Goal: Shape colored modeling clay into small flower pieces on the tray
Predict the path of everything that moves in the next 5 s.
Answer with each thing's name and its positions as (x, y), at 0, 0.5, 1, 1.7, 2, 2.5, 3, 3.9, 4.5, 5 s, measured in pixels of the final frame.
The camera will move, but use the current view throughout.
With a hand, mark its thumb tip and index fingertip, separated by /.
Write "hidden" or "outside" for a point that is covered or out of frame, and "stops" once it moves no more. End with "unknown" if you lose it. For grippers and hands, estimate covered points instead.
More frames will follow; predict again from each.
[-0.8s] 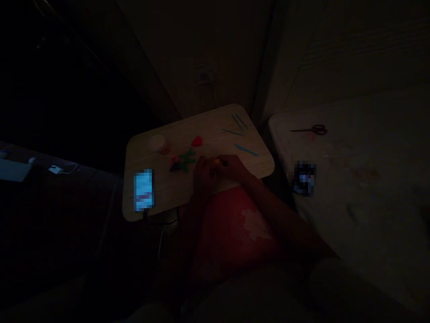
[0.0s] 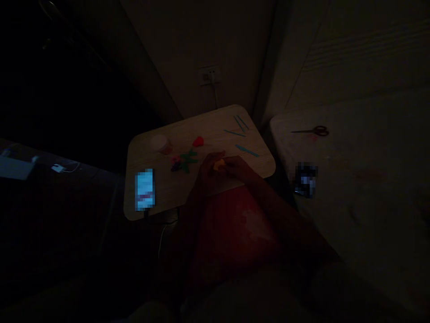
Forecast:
left hand: (226, 170)/(225, 154) (224, 169)/(225, 162) (221, 166)/(221, 155) (227, 173)/(228, 155) (225, 170)/(226, 156) (222, 167)/(222, 151) (225, 171)/(220, 150) (223, 169)/(222, 162) (229, 176)/(228, 159) (225, 169)/(220, 174)
right hand: (218, 167)/(219, 170) (217, 169)/(221, 175) (214, 165)/(217, 171) (219, 164)/(220, 172) (214, 163)/(217, 173) (212, 165)/(218, 172) (213, 164)/(217, 171) (215, 163)/(219, 173) (216, 166)/(222, 175) (215, 166)/(222, 179)

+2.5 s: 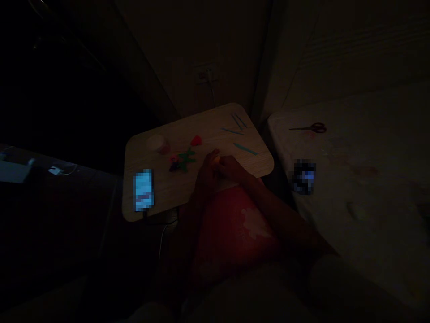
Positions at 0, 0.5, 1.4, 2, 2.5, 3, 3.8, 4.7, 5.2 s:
orange modeling clay: (216, 161) (216, 162) (216, 165) (221, 163) (214, 169) (216, 168) hidden (217, 167) (214, 165)
left hand: (220, 166)/(220, 150) (224, 170)/(218, 149) (221, 168)/(220, 161) (228, 175)/(226, 158) (223, 168)/(218, 173) (213, 161)/(214, 173) (218, 163)/(220, 172) (216, 165)/(215, 164) (219, 165)/(218, 168)

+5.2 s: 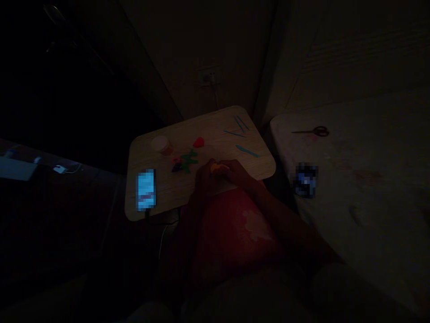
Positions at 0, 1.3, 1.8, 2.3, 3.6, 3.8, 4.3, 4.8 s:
left hand: (221, 167)/(220, 170) (210, 158)/(215, 165) (225, 165)/(225, 171) (226, 169)/(223, 168) stops
right hand: (217, 166)/(219, 174) (220, 160)/(225, 167) (222, 161)/(225, 171) (219, 163)/(223, 169) (216, 167)/(221, 168) (220, 159)/(223, 167) (214, 167)/(218, 174) (218, 163)/(220, 172)

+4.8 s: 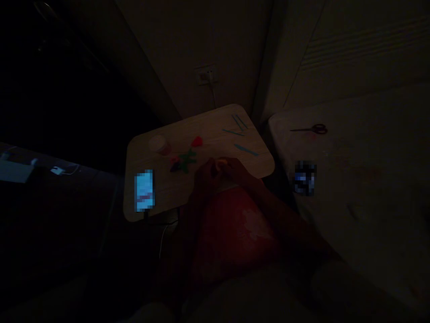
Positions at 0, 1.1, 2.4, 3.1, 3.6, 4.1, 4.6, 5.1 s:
left hand: (224, 169)/(218, 170) (219, 163)/(216, 170) (210, 158)/(211, 157) (219, 161)/(218, 165) (216, 161)/(216, 167) (224, 168)/(221, 171) (223, 167)/(225, 167) (219, 163)/(216, 169)
right hand: (216, 162)/(219, 171) (216, 164)/(219, 171) (221, 160)/(219, 163) (217, 167)/(220, 169) (214, 175)/(211, 157) (216, 168)/(215, 162) (222, 157)/(225, 164) (220, 161)/(220, 168)

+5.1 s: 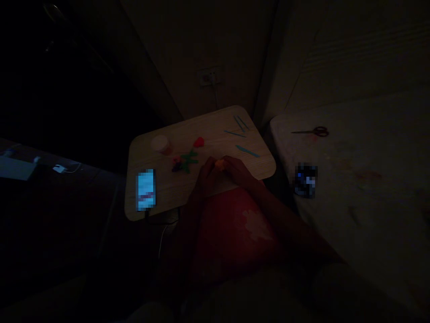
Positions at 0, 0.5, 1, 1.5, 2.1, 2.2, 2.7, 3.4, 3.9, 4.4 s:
left hand: (221, 163)/(218, 169) (223, 165)/(221, 173) (225, 169)/(223, 171) (218, 162)/(219, 171) (221, 163)/(224, 165) (221, 163)/(224, 166) (218, 163)/(220, 165) (221, 164)/(221, 163) (222, 165)/(225, 162) (221, 164)/(226, 161)
right hand: (221, 161)/(221, 169) (221, 163)/(224, 174) (216, 167)/(220, 173) (221, 160)/(224, 165) (218, 168)/(224, 168) (219, 169)/(224, 167) (218, 168)/(214, 161) (219, 166)/(211, 159) (220, 165)/(215, 161) (220, 165)/(221, 161)

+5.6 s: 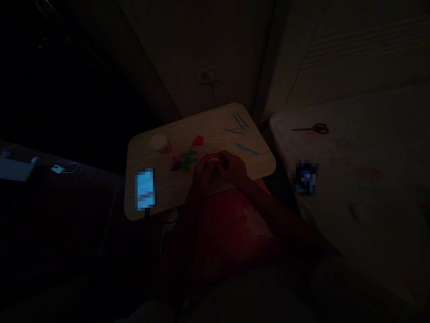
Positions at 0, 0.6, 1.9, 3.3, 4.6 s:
left hand: (216, 158)/(219, 158) (218, 159)/(223, 159) (218, 159)/(220, 157) (213, 162)/(216, 156) (210, 161)/(210, 157)
right hand: (216, 164)/(216, 156) (216, 163)/(216, 156) (214, 163)/(214, 156) (212, 162)/(212, 156) (211, 164)/(208, 160)

